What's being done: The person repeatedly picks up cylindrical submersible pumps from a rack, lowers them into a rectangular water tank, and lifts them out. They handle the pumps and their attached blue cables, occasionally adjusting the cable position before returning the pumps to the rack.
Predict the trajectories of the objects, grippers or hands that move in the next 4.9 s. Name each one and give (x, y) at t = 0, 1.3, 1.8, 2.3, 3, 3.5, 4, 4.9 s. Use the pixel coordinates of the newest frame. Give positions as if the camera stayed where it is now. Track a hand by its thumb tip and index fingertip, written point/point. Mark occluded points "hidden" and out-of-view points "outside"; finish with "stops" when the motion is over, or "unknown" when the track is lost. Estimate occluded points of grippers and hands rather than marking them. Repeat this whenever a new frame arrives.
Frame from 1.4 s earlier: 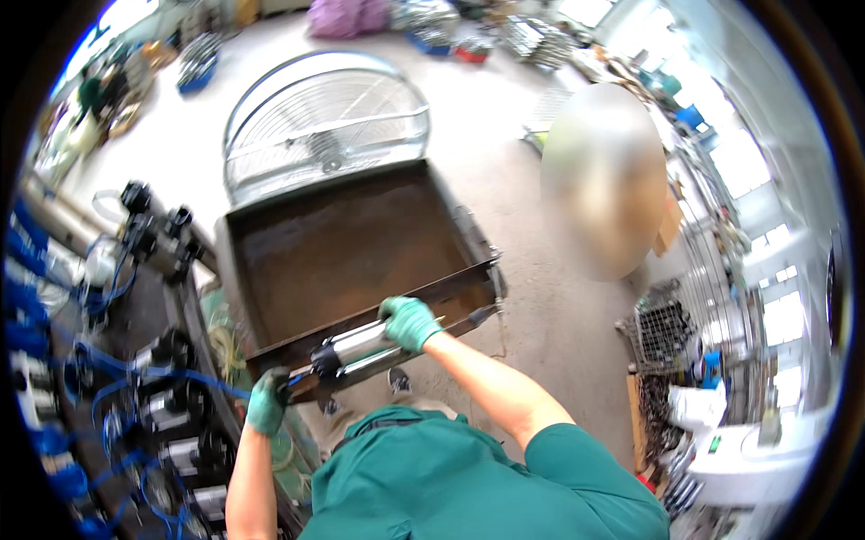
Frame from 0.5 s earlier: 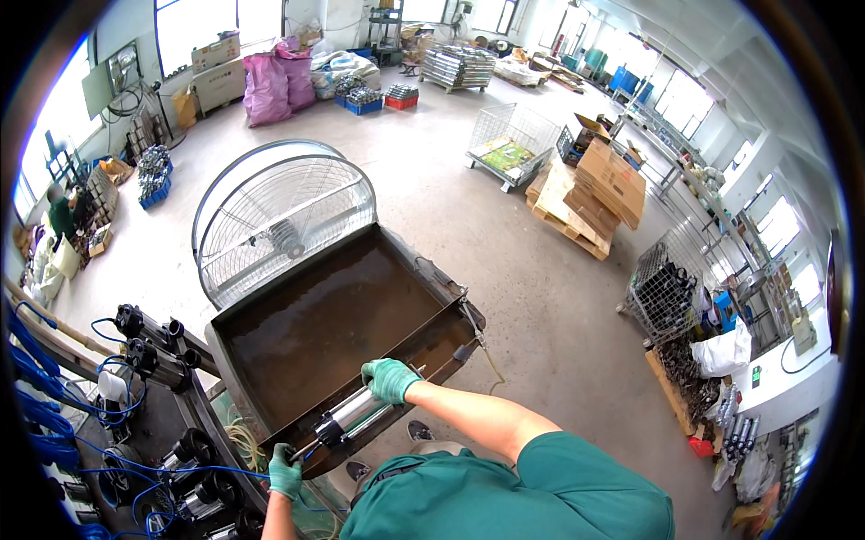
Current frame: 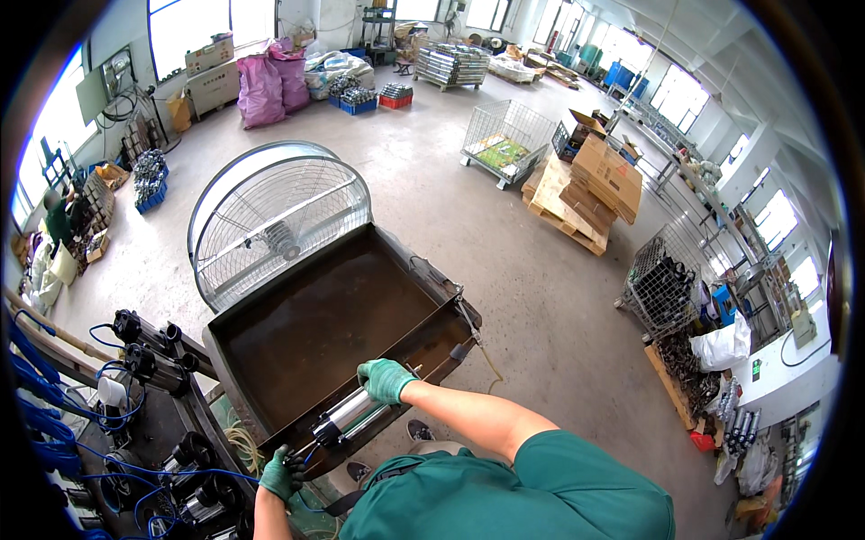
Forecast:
metal air nozzle with yellowish hose: (469, 323) (469, 323) (469, 323) (469, 323) (469, 323) (472, 320) (362, 362) (285, 473)
left hand: (284, 445)/(294, 460) (301, 465)/(297, 451) (298, 465)/(291, 457) (298, 464)/(293, 455) (298, 462)/(292, 450) (282, 480)/(268, 474) (323, 424)/(302, 407) (270, 455)/(285, 463)
right hand: (368, 382)/(364, 383) (368, 384)/(364, 383) (367, 384)/(364, 385) (367, 383)/(364, 383) (368, 381)/(368, 381) (471, 330)/(479, 334) (389, 411)/(385, 403) (374, 378)/(366, 376)

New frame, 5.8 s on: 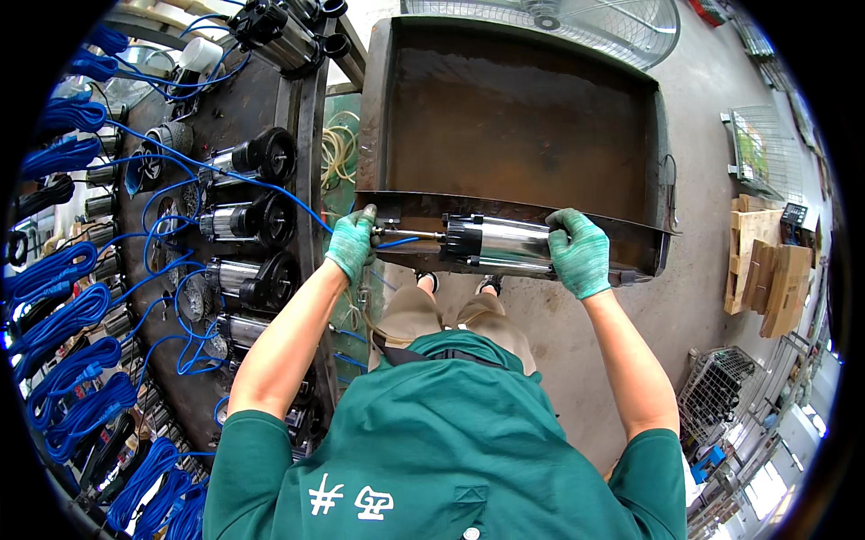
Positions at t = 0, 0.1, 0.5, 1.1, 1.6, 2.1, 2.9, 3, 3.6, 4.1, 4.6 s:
steel and black submersible pump with blue cable: (508, 246) (508, 244) (501, 239) (501, 239) (501, 239) (506, 234) (570, 159) (560, 157) (513, 146) stops
metal T-handle plug rod: (403, 232) (402, 231) (398, 229) (391, 226) (391, 226) (400, 227) (491, 136) (484, 138) (438, 141) stops
metal air nozzle with yellowish hose: (369, 236) (369, 236) (449, 271) (649, 261) (660, 254) (653, 277) stops
left hand: (373, 206)/(375, 224) (369, 207)/(375, 223) (393, 169)/(404, 165) (429, 249)/(434, 239) (368, 283)/(361, 270) (337, 241)/(336, 224) (445, 177)/(445, 169) (445, 175)/(445, 168) (437, 170)/(428, 173) (432, 161)/(421, 169) (425, 157)/(412, 166)
right hand: (559, 231)/(553, 221) (558, 231)/(552, 221) (517, 268)/(522, 244) (630, 279)/(634, 278) (637, 264)/(645, 260) (556, 248)/(555, 236) (605, 162)/(608, 152) (594, 158)/(596, 148) (549, 148)/(553, 134) (615, 183)/(620, 181) (624, 183)/(628, 192)

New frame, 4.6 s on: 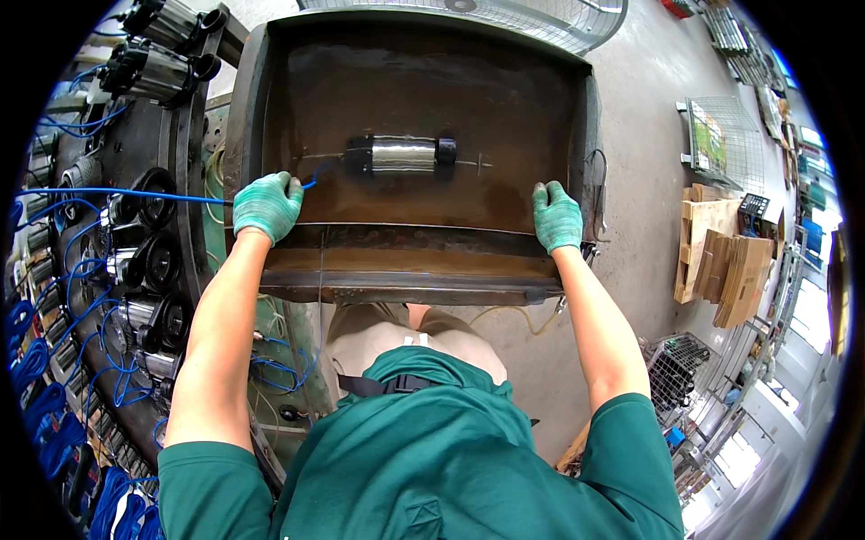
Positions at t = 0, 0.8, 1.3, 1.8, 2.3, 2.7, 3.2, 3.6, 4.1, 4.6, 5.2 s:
steel and black submersible pump with blue cable: (401, 154) (402, 154) (402, 156) (403, 156) (404, 156) (402, 155) (403, 155) (402, 155) (402, 156) (403, 155) (425, 157)
left hand: (295, 180)/(286, 189) (294, 181)/(284, 191) (294, 181)/(284, 191) (292, 180)/(281, 187) (291, 180)/(280, 188) (292, 181)/(281, 189) (292, 181)/(281, 189) (292, 181)/(281, 190) (291, 181)/(281, 188) (290, 183)/(287, 167) (434, 143)/(426, 144)

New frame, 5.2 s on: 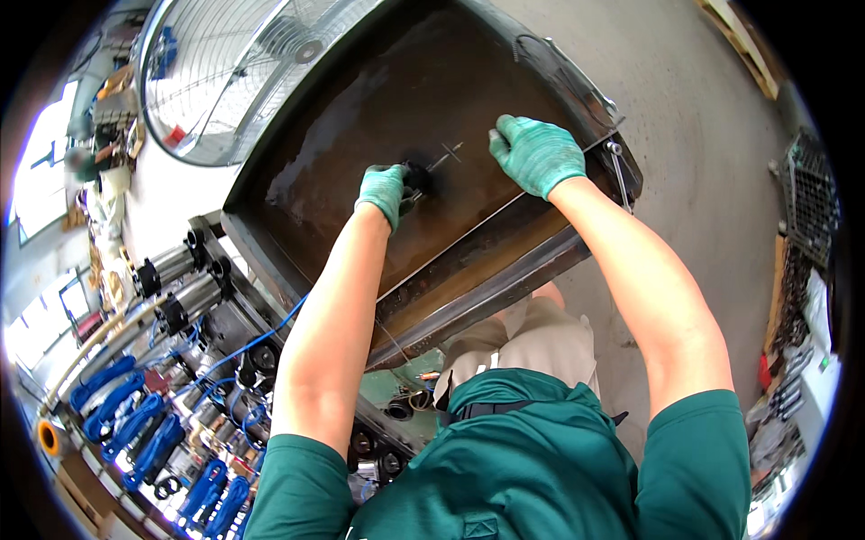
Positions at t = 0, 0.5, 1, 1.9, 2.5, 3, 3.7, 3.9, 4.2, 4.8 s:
steel and black submersible pump with blue cable: (409, 184) (409, 191) (407, 208) (377, 230) (342, 322) (410, 325) (436, 296) (443, 288) (444, 285) (437, 291)
metal T-handle plug rod: hidden hidden hidden hidden (284, 386) (343, 385) (370, 339) (379, 329) (379, 325) (374, 331)
metal cross-handle air inlet rod: (447, 154) (452, 180) (451, 197) (421, 219) (419, 281) (497, 271) (520, 244) (528, 237) (528, 237) (515, 254)
left hand: (403, 169)/(401, 173) (403, 196)/(388, 198) (406, 214)/(393, 214) (368, 237)/(353, 247) (375, 325)/(349, 344) (472, 322)/(447, 322) (354, 350)/(354, 340) (357, 340)/(361, 331) (359, 325)/(370, 332) (368, 347)/(365, 331)
right hand: (498, 133)/(509, 133) (495, 137)/(506, 136) (495, 137)/(507, 138) (489, 141)/(505, 137) (427, 267)/(426, 260) (497, 265)/(494, 267) (522, 259)/(526, 242) (530, 255)/(532, 239) (528, 256)/(528, 238) (502, 260)/(527, 259)

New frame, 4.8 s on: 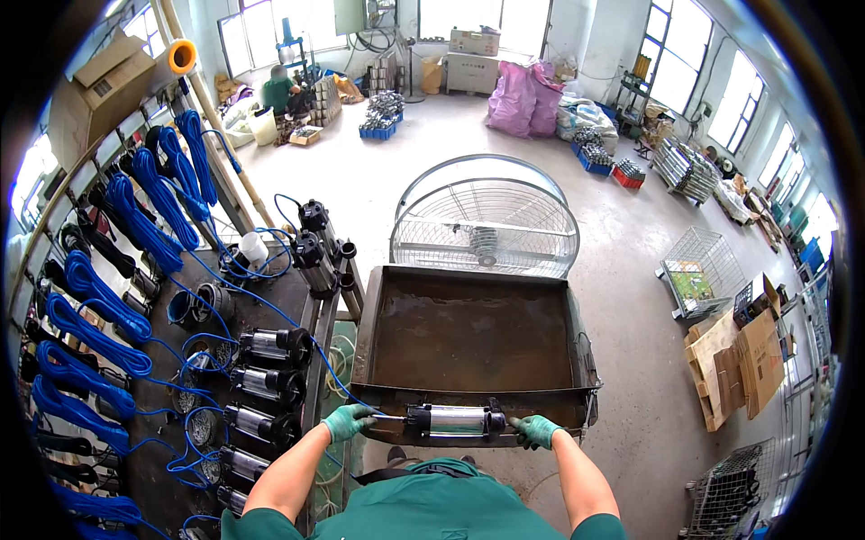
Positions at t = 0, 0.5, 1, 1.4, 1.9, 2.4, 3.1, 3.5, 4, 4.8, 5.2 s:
metal T-handle plug rod: (385, 417) (387, 417) (384, 417) (384, 416) (383, 417) (369, 407) (364, 392) stops
left hand: (375, 421)/(376, 413) (374, 417)/(377, 410) (373, 424)/(372, 413) (373, 411)/(372, 401) (373, 407)/(373, 410) (352, 398)/(359, 416) (323, 378)/(328, 382) (379, 406)/(390, 410) (408, 408)/(414, 414) (405, 410)/(411, 416) (391, 412)/(397, 419)
right hand: (510, 422)/(516, 435) (510, 421)/(510, 434) (509, 420)/(510, 433) (511, 418)/(512, 431) (517, 419)/(517, 431) (516, 419)/(517, 432) (522, 416)/(519, 427) (522, 425)/(516, 420) (514, 433)/(505, 421) stops

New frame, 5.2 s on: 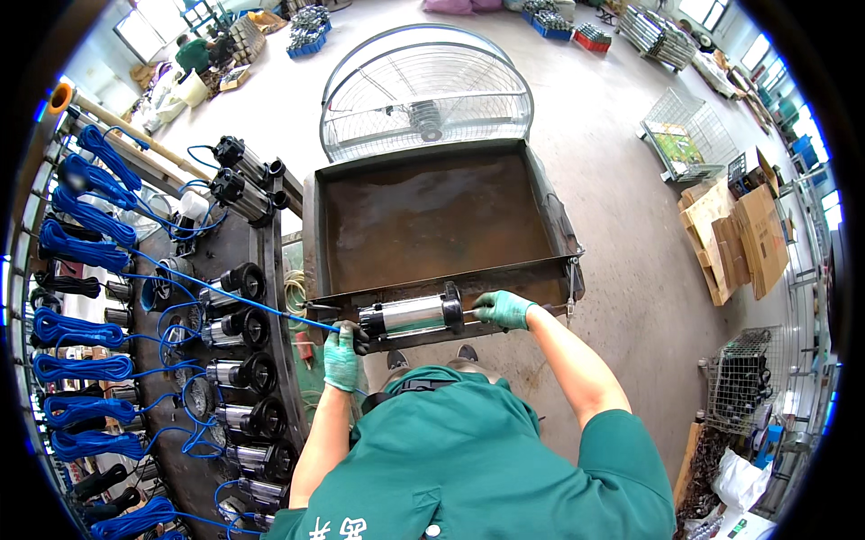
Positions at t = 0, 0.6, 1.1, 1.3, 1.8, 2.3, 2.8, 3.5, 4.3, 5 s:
steel and black submersible pump with blue cable: (411, 316) (442, 312) (499, 294) (494, 293) (487, 294) (405, 318) (454, 302) (446, 305) (236, 238) (233, 249)
metal cross-handle air inlet rod: (476, 312) (555, 279) (565, 305) hidden hidden hidden hidden hidden hidden hidden
left hand: (347, 323)/(356, 328) (286, 319)/(303, 340) (356, 288)/(373, 312) (349, 291)/(370, 312) (357, 294)/(377, 314) (285, 319)/(299, 330) (292, 309)/(315, 323) (273, 300)/(301, 309) (175, 242)/(185, 243) (193, 265)/(200, 266)
right hand: (479, 315)/(474, 310) (563, 286)/(563, 281) (580, 292)/(580, 290) (574, 295)/(576, 293) (530, 286)/(533, 279) (442, 305)/(451, 294) (495, 294)/(505, 288) (503, 305)/(497, 291) (252, 211)/(266, 211) (234, 226)/(252, 232)

